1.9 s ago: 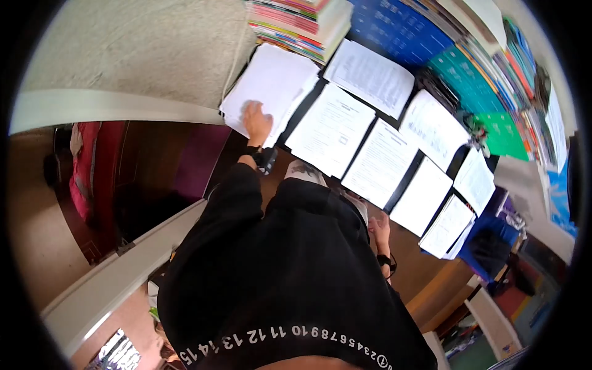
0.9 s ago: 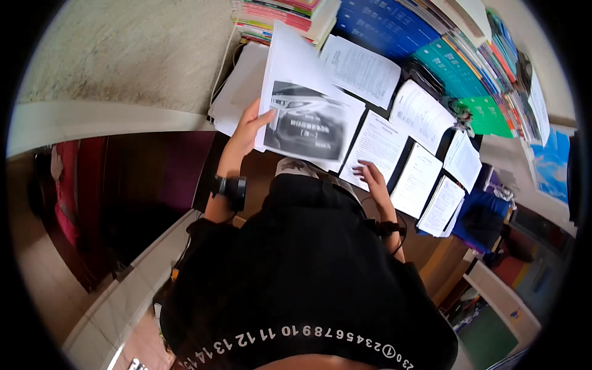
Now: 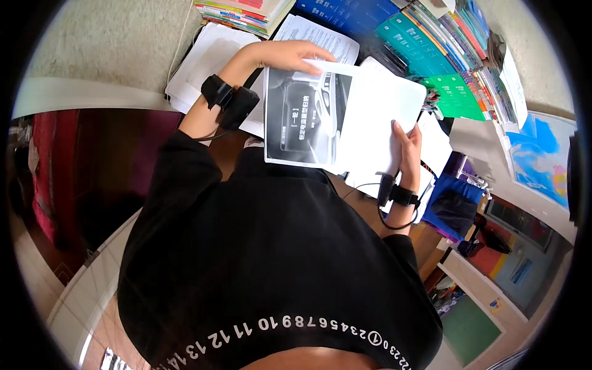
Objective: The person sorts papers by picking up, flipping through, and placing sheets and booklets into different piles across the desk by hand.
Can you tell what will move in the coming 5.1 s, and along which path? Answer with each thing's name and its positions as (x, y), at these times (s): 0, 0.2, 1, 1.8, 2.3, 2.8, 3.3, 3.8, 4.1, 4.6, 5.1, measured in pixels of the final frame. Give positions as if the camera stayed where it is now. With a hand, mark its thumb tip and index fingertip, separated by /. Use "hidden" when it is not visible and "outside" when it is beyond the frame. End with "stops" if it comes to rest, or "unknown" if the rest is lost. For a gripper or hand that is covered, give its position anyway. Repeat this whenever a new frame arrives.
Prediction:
booklet with train picture cover: (342, 117) (368, 113) (340, 108) (316, 124) (276, 125) (285, 119) (299, 124) (355, 148) (397, 180) (432, 208) (428, 210)
left hand: (318, 75)/(334, 64) (301, 37)/(312, 32) (311, 79)/(312, 71) (281, 74)/(300, 75) (261, 76)/(262, 69) (241, 60)/(238, 55) (268, 88)/(269, 80) (327, 115)/(326, 104) (365, 140)/(365, 128) (403, 179)/(398, 169) (395, 187)/(390, 180)
right hand: (395, 123)/(397, 115) (411, 137)/(412, 128) (417, 167)/(398, 150) (371, 150)/(354, 135) (347, 134)/(333, 121) (386, 144)/(382, 151) (388, 161)/(384, 166) (391, 165)/(375, 157) (409, 187)/(402, 174) (419, 209)/(420, 192) (416, 212)/(412, 200)

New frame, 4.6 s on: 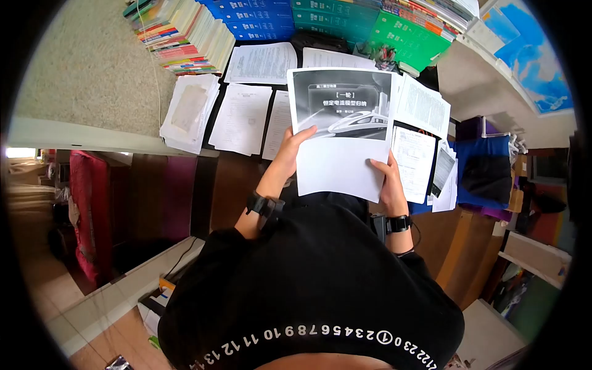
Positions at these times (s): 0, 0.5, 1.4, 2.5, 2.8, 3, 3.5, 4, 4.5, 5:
booklet with train picture cover: (340, 135) (348, 147) (319, 163) (363, 146) (356, 141) stops
yellow and red certificate: (189, 109) (189, 109) (189, 109) (189, 109) (189, 109) (185, 101) (176, 100) (214, 96) (237, 94) (233, 94)
bundle of folded white papers: hidden hidden hidden hidden hidden hidden hidden hidden (212, 80) (200, 75)
narrow white paper strip: hidden hidden hidden hidden hidden hidden (188, 86) (204, 82) stops
left hand: (315, 128)/(317, 123) (333, 148)/(333, 145) (300, 162)/(302, 166) (214, 140)/(212, 134) (192, 117)/(181, 108) (192, 117)/(182, 109) (171, 109)/(173, 108) (200, 111)/(207, 107) (207, 92)/(208, 81) (203, 86)/(210, 91)
right hand: (373, 162)/(373, 143) (381, 171)/(376, 161) (344, 173)/(344, 168) (374, 164)/(382, 167) (333, 165)/(342, 155) (313, 163)/(321, 154) (277, 131)/(280, 126) (223, 96)/(234, 85) (252, 101)/(263, 83) (249, 100)/(260, 82)

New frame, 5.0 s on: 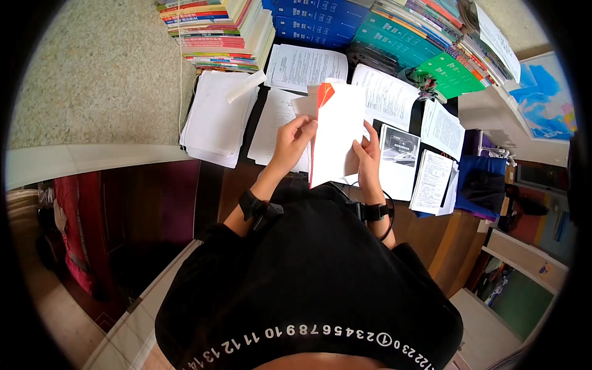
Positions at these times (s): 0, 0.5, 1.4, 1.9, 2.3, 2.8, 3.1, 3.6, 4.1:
yellow and red certificate: (337, 132) (347, 143) (362, 146) (350, 127) (360, 120) (390, 115) (380, 126) (360, 100) (343, 76)
bundle of folded white papers: (304, 103) (325, 111) (291, 148) (292, 168) (315, 171) (321, 162) (318, 137) (346, 166) (355, 150)
left hand: (314, 122)/(317, 127) (341, 137)/(341, 134) (306, 123)/(310, 124) (291, 124)/(295, 119) (310, 137)/(311, 127) (305, 153)/(307, 148) (315, 137)/(318, 135) (336, 129)/(334, 120) (333, 115)/(330, 109)
right hand: (354, 143)/(363, 122) (361, 138)/(348, 127) (415, 152)/(412, 143) (422, 146)/(411, 142) (382, 143)/(374, 138) (421, 127)/(413, 122) (421, 118)/(413, 113) (444, 112)/(438, 102) (397, 136)/(390, 133)

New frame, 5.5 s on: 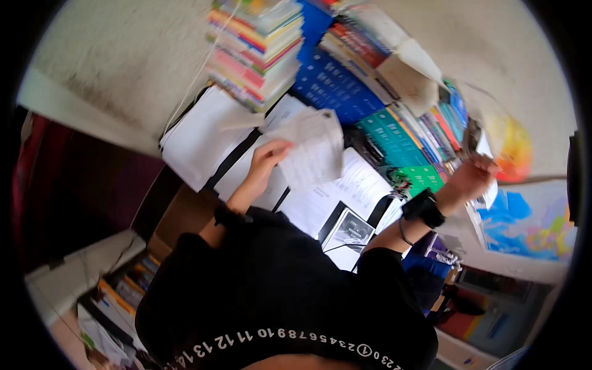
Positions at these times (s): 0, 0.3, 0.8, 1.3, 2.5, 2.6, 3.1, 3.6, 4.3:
yellow and red certificate: (507, 150) (472, 84) (426, 76) (426, 76) hidden hidden hidden hidden hidden
bundle of folded white papers: (311, 148) (302, 144) (289, 152) (325, 197) (355, 250) (358, 252) (372, 254) (389, 250) (399, 271)
left hand: (287, 152)/(291, 146) (275, 140)/(274, 125) (265, 144)/(248, 117) (309, 181)/(295, 146) (333, 250)/(335, 239) (335, 252)/(336, 242) (342, 258)/(342, 245) (330, 243)/(332, 235) (355, 250)/(355, 227)
right hand: (498, 169)/(489, 172) (466, 113)/(462, 107) (400, 98)/(386, 99) (355, 200)/(345, 194) (373, 268)/(369, 264) (377, 271)/(372, 269) (382, 282)/(381, 283) (393, 286)/(390, 288) (406, 303)/(411, 291)

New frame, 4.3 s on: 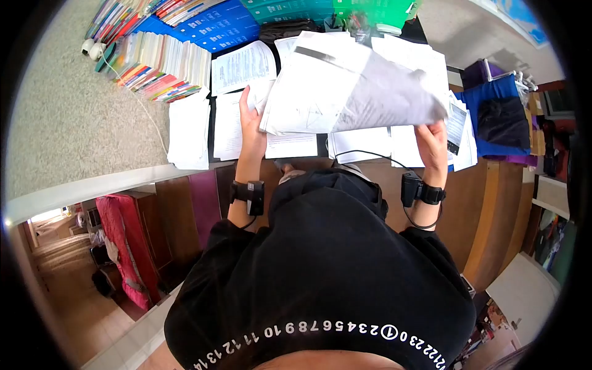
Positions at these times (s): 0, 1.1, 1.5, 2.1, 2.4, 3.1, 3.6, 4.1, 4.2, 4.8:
bundle of folded white papers: (350, 85) (270, 98) (271, 122) (275, 125) (276, 123) (291, 123) (290, 124) (285, 126) (283, 131) (234, 134)
left hand: (265, 106)/(249, 88) (239, 109)/(234, 98) (242, 145)/(243, 145) (251, 146)/(252, 146) (253, 142)/(252, 145) (271, 149)/(272, 140) (268, 130)/(265, 125) (268, 135)/(270, 134) (264, 142)/(267, 139) (232, 138)/(236, 132)
right hand: (419, 124)/(416, 104) (308, 129)/(317, 121) (321, 136)/(328, 134) (318, 143)/(326, 141) (319, 142)/(324, 140) (319, 139)/(322, 140) (319, 132)/(324, 130) (302, 139)/(306, 140) (298, 143)/(301, 145) (240, 137)/(233, 117)

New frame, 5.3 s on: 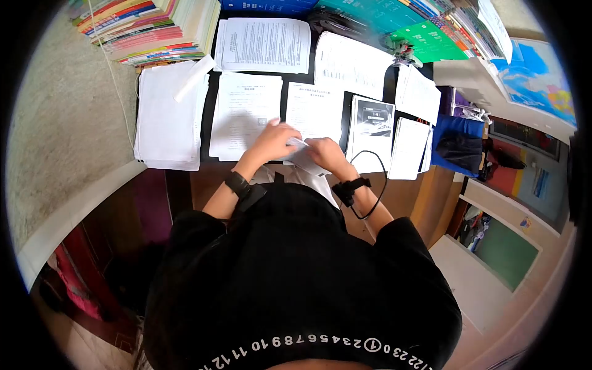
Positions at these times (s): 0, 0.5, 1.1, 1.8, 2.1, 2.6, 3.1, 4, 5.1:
bundle of folded white papers: (306, 158) (290, 130) (332, 127) (351, 94) (348, 119) (347, 104) (347, 107) (348, 117) (302, 179)
printed white exam sheets: (352, 66) (352, 66) (352, 65) (351, 56) (351, 58) (352, 60) (351, 62) (356, 50) (356, 66)
white worksheet with faint writing: hidden hidden hidden hidden hidden hidden hidden (340, 76) (300, 125)
left hand: (297, 147)/(299, 132) (266, 133)/(264, 126) (316, 100)/(319, 98) (334, 83)/(328, 83) (343, 96)/(332, 89) (333, 76)/(327, 82) (335, 83)/(333, 86) (335, 94)/(331, 96) (269, 148)/(263, 149)
right hand: (310, 152)/(307, 146) (350, 88)/(348, 73) (354, 88)/(350, 77) (366, 77)/(368, 76) (378, 66)/(381, 66) (362, 79)/(361, 76) (349, 86)/(353, 72) (377, 59)/(376, 57) (360, 90)/(354, 81)

